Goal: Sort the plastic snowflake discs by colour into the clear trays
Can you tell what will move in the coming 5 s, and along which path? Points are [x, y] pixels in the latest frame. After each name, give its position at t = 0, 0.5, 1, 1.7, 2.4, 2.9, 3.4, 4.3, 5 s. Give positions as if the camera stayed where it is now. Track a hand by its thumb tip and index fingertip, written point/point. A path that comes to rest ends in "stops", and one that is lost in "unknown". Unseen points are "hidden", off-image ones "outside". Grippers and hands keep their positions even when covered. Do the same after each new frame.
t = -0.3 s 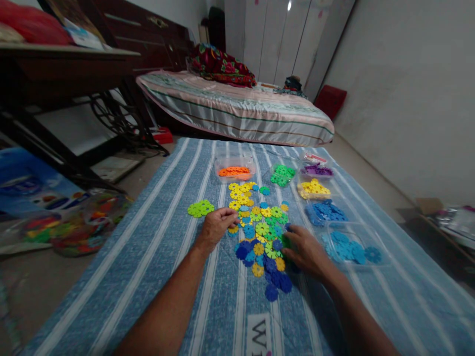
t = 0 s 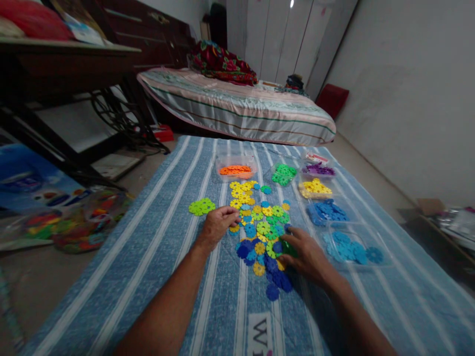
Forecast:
green snowflake disc: hidden hidden hidden hidden [287, 245] [279, 231] hidden hidden hidden
green snowflake disc: hidden hidden hidden hidden hidden hidden [296, 258] [292, 255] [290, 177]
right hand: [283, 256]/[280, 240] [288, 251]/[282, 251] [282, 242]/[288, 251] [289, 207]/[288, 214] [287, 251]/[291, 249] [281, 236]/[282, 239] [289, 184]/[290, 186] [296, 258]/[293, 257] [290, 178]/[294, 184]

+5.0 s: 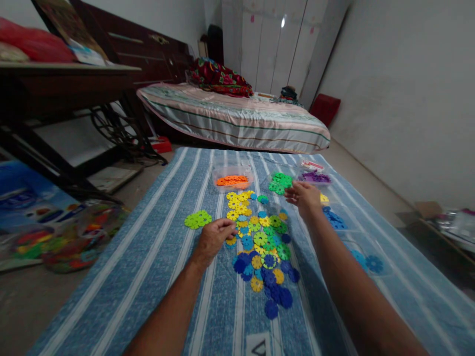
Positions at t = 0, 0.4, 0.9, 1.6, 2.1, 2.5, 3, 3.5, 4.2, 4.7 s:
right hand: [287, 188]/[291, 194] [282, 215]/[281, 218] [266, 258]/[265, 246] [276, 262]/[272, 257] [277, 263]/[272, 259] [277, 263]/[273, 259] [278, 263]/[273, 259] [278, 262]/[274, 258] [288, 257]/[281, 254] [285, 259]/[280, 258]

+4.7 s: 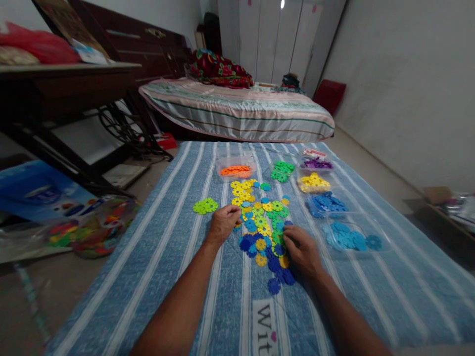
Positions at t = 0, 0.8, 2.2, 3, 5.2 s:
right hand: [285, 238]/[281, 238] [262, 233]/[263, 231] [283, 226]/[278, 225] [284, 225]/[278, 223] unknown

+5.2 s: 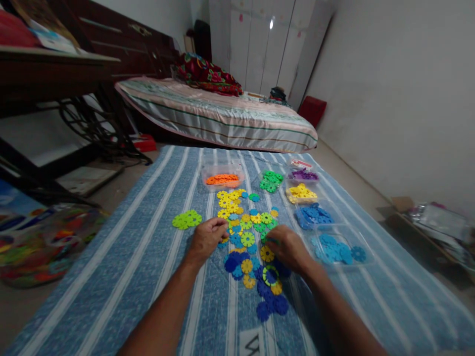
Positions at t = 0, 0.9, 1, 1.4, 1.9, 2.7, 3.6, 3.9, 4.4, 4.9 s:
yellow snowflake disc: [267, 253] [266, 243] [274, 218] hidden hidden hidden hidden hidden hidden hidden
bunch of yellow snowflake discs: hidden [234, 211] [234, 211] [234, 211] [234, 211] [229, 214] [248, 219] [290, 182] hidden hidden

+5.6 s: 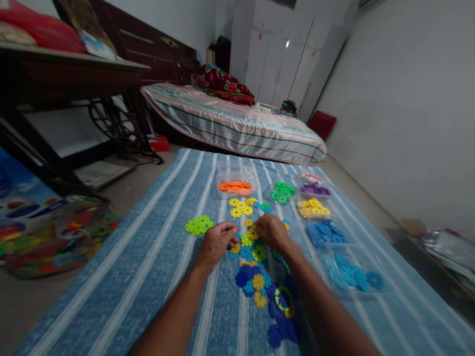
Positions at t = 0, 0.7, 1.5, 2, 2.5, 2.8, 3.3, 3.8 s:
right hand: [258, 228]/[256, 229] [279, 216]/[277, 220] [249, 235]/[253, 234] [258, 231]/[259, 231] [277, 217]/[276, 218] [260, 233]/[262, 233] [260, 232]/[259, 238] [298, 208]/[295, 207]

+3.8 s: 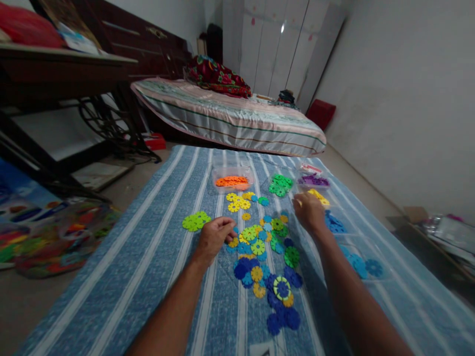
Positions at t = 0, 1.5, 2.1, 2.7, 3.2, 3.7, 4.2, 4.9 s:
yellow snowflake disc: [268, 227] [271, 229] [314, 196] hidden hidden hidden hidden hidden
right hand: [296, 200]/[293, 199] [274, 223]/[273, 231] [314, 193]/[312, 192] [282, 227]/[282, 233] [284, 220]/[287, 224] [284, 219]/[286, 222] [287, 217]/[285, 219] [274, 220]/[270, 219]

